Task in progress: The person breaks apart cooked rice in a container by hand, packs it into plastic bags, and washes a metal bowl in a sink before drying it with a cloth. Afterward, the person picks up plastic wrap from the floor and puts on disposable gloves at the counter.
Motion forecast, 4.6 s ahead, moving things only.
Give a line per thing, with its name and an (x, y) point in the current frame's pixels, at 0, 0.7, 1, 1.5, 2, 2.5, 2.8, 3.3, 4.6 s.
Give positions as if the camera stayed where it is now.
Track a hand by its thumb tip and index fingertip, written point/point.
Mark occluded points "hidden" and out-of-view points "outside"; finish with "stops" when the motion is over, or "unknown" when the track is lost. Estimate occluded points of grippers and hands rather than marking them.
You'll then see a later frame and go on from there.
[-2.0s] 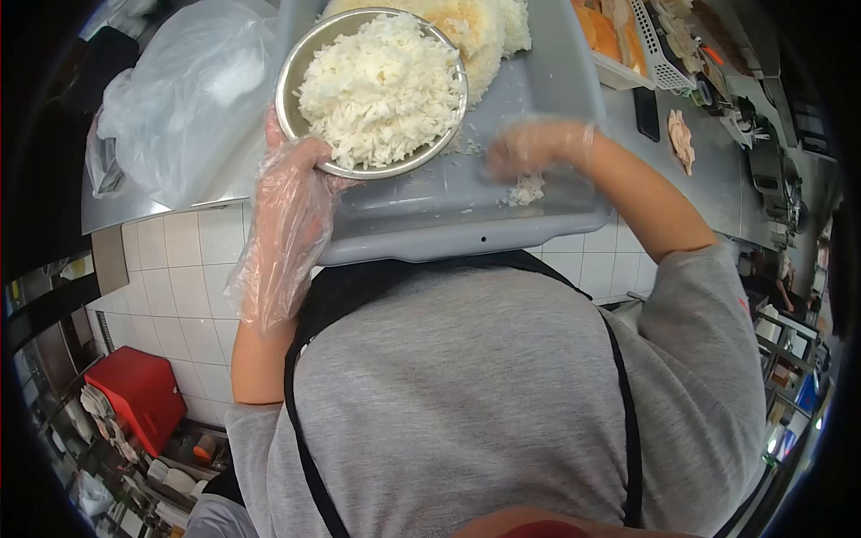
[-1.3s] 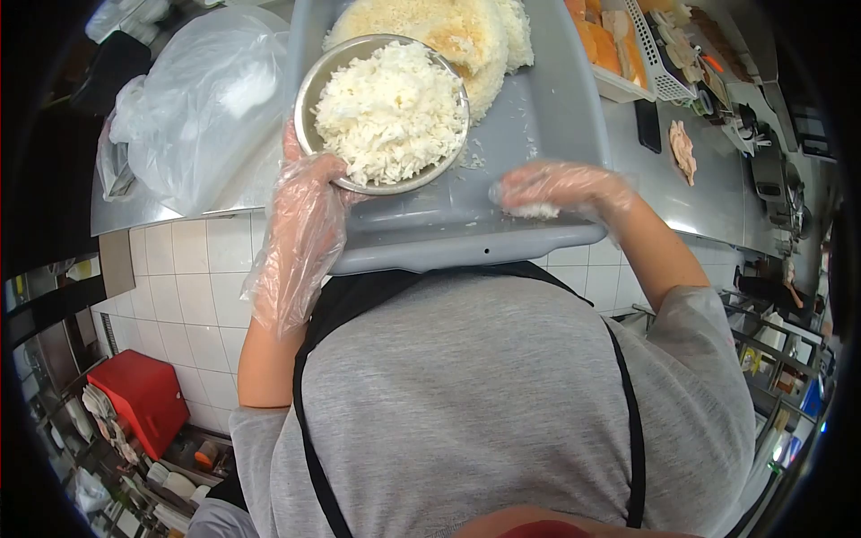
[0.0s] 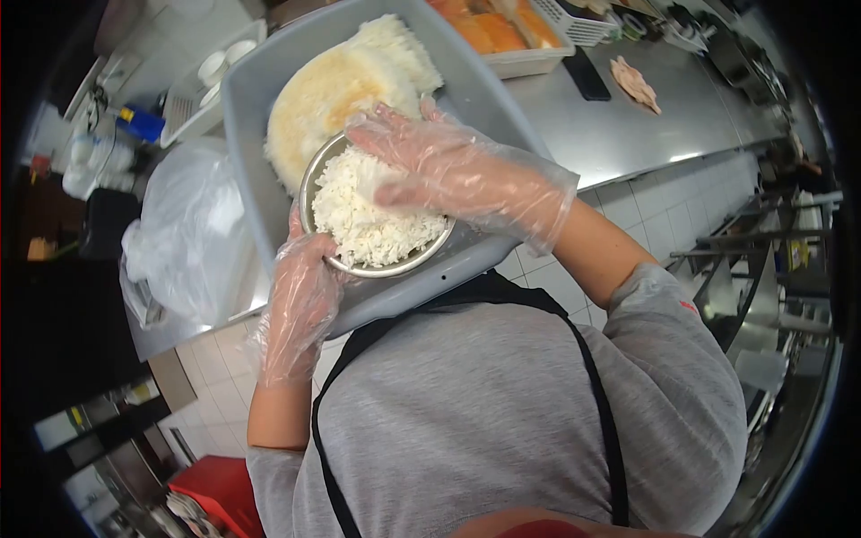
metal bowl of rice: (377, 202) (602, 107) (574, 125) (567, 121) stops
browned chunk of cooked rice: (361, 94) (359, 102) (358, 106) (329, 101) (316, 236) (282, 392) (294, 142) (339, 149) (465, 169)
clear disposable plastic glove: (299, 299) (406, 103) (298, 137) (293, 141) (267, 325) (336, 285) (280, 219) (311, 222) (422, 232)
left hand: (331, 246)/(324, 199) (475, 62)/(451, 24) (357, 130)/(343, 73) (350, 117)/(333, 92) (274, 259)/(293, 202) (269, 229)/(266, 165) (337, 159)/(310, 113) (364, 163)/(329, 122) (483, 210)/(474, 181)
right hand: (373, 198)/(359, 126) (642, 116)/(638, 113) (604, 142)/(602, 139) (583, 75)/(590, 63) (401, 73)/(408, 60) (399, 83)/(405, 69) (332, 132)/(317, 78) (335, 150)/(338, 119) (479, 171)/(470, 146)

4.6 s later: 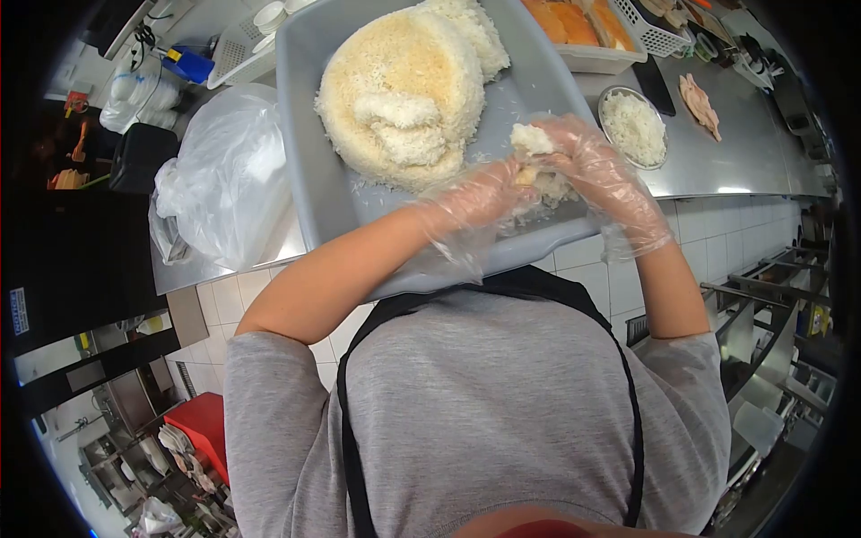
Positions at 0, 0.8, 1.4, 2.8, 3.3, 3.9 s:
browned chunk of cooked rice: (531, 155) (535, 175) (551, 182) (508, 206) stops
white clump of cooked rice: (401, 126) (401, 126) (401, 126) (411, 132) (411, 111) (450, 100)
clear disposable plastic glove: (471, 208) (436, 198) (485, 191) (367, 131) (354, 125) (405, 167)
left hand: (537, 198)/(532, 167) (486, 201)/(497, 179) (523, 215)/(535, 181) (429, 141)/(433, 95) (408, 62)/(392, 63) (488, 138)/(433, 69)
right hand: (543, 159)/(537, 131) (558, 177)/(550, 146) (555, 158)/(549, 148) (537, 175)/(529, 171) (435, 170)/(420, 76) (457, 145)/(447, 77)

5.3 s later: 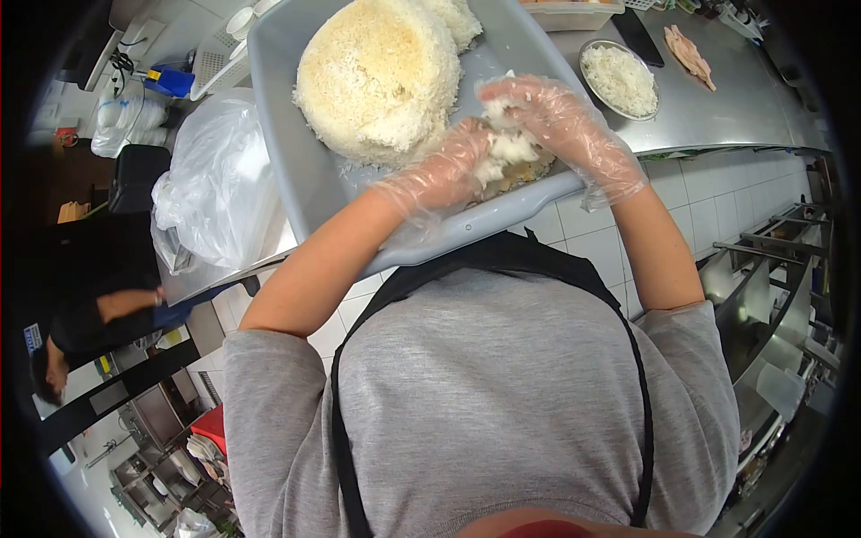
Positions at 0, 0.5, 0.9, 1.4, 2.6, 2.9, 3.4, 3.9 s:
white clump of cooked rice: (503, 141) (484, 155) (476, 171) (470, 158) (506, 126) (504, 122) (510, 127) (511, 140)
clear disposable plastic glove: (437, 182) (371, 143) (385, 142) (398, 172) (451, 173) (459, 175) (433, 170) (473, 123)
left hand: (486, 180)/(499, 127) (426, 148)/(427, 108) (440, 70)/(421, 76) (433, 81)/(460, 93) (497, 180)/(510, 157) (524, 167)/(527, 143) (489, 149)/(486, 106) (500, 158)/(502, 110)
right hand: (506, 119)/(495, 99) (500, 129)/(487, 97) (480, 162)/(483, 108) (457, 154)/(431, 102) (512, 67)/(495, 64) (508, 64)/(498, 58) (509, 65)/(499, 49) (523, 55)/(515, 44)

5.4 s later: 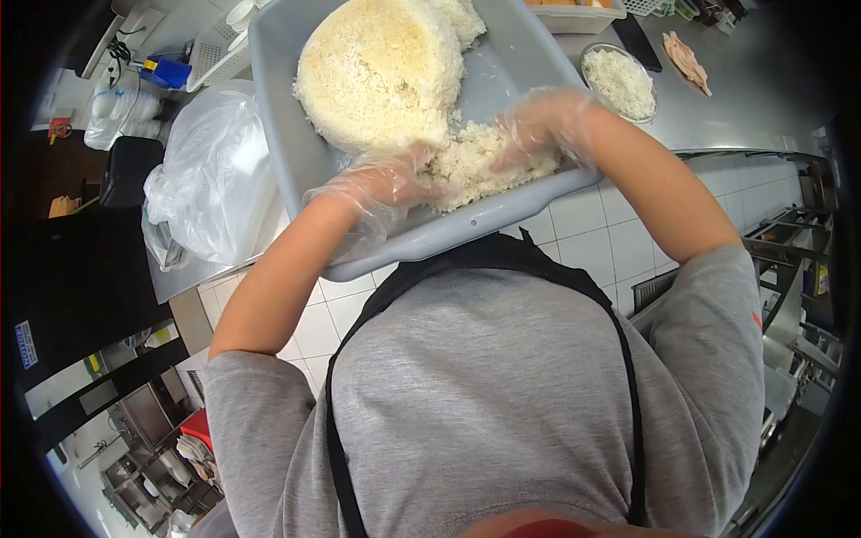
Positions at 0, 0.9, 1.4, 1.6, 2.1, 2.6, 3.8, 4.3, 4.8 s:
white clump of cooked rice: (478, 161) (507, 139) (514, 125) (512, 114) (509, 111) (510, 133) (504, 139) (506, 141) (493, 150)
clear disposable plastic glove: (377, 192) (444, 161) (434, 178) (476, 168) (497, 153) (443, 148) (426, 183) (432, 175) (373, 181)
left hand: (452, 193)/(437, 148) (510, 145)/(501, 114) (497, 179)/(502, 150) (508, 166)/(540, 146) (528, 152)/(544, 142) (528, 137)/(511, 109) (461, 206)/(471, 159) (493, 169)/(492, 145) (471, 197)/(452, 153)
right hand: (509, 176)/(501, 130) (508, 142)/(486, 95) (516, 117)/(506, 73) (517, 116)/(504, 71) (517, 101)/(511, 72) (486, 96)/(476, 71) (496, 90)/(485, 57) (494, 96)/(495, 82) (519, 147)/(498, 96)

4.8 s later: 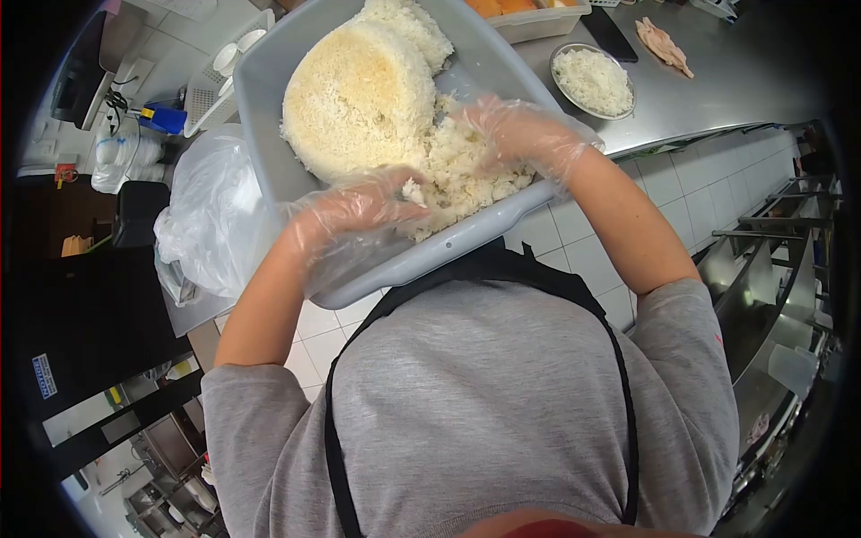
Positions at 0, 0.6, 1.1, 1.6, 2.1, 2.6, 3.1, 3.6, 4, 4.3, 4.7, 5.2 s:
white clump of cooked rice: (461, 172) (470, 161) (479, 161) (476, 159) (396, 197) stops
clear disposable plastic glove: (352, 215) (418, 206) (406, 202) (403, 195) (338, 200) (295, 204) (287, 207) (301, 208) (323, 234) (312, 244) (309, 248) (292, 245)
left hand: (441, 220)/(426, 179) (472, 210)/(458, 176) (465, 221)/(464, 191) (474, 197)/(463, 165) (408, 140)/(427, 141) (268, 123)/(376, 113) (239, 148)/(342, 99) (250, 155)/(341, 113) (273, 191)/(331, 145) (270, 197)/(333, 147) (258, 202)/(325, 150) (228, 207)/(300, 142)
right hand: (492, 164)/(466, 116) (497, 160)/(465, 153) (506, 165)/(478, 150) (494, 149)/(478, 135) (489, 140)/(452, 104) (404, 135)/(411, 127) (416, 40)/(422, 34) (362, 108)/(364, 95) (367, 101)/(373, 90) (330, 158)/(323, 139) (334, 55)/(349, 52) (359, 154)/(375, 142)

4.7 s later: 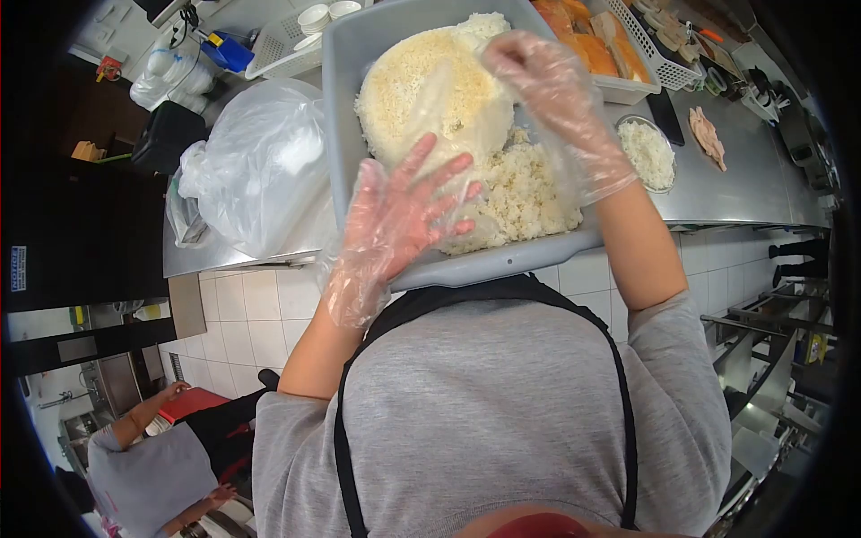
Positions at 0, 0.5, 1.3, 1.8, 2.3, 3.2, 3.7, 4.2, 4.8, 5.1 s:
clear disposable plastic glove: (393, 222) (380, 213) (405, 188) (401, 208) (456, 190) (447, 176) (392, 191) (398, 178) (412, 223) (412, 223)
left hand: (366, 157)/(432, 137) (333, 149)/(415, 119) (384, 204)/(384, 188) (407, 207)/(392, 205) (440, 153)/(456, 160) (436, 123)/(439, 128) (418, 115)/(420, 125) (362, 103)/(358, 111) (478, 101)/(467, 103) (444, 83)/(447, 76)
right hand: (486, 56)/(489, 60) (474, 153)/(482, 148) (541, 45)/(535, 55) (626, 26)/(511, 33) (597, 34)/(486, 56) (527, 78)/(455, 101) (587, 51)/(511, 59) (498, 141)/(499, 112) (570, 86)/(493, 98) (557, 135)/(499, 98)

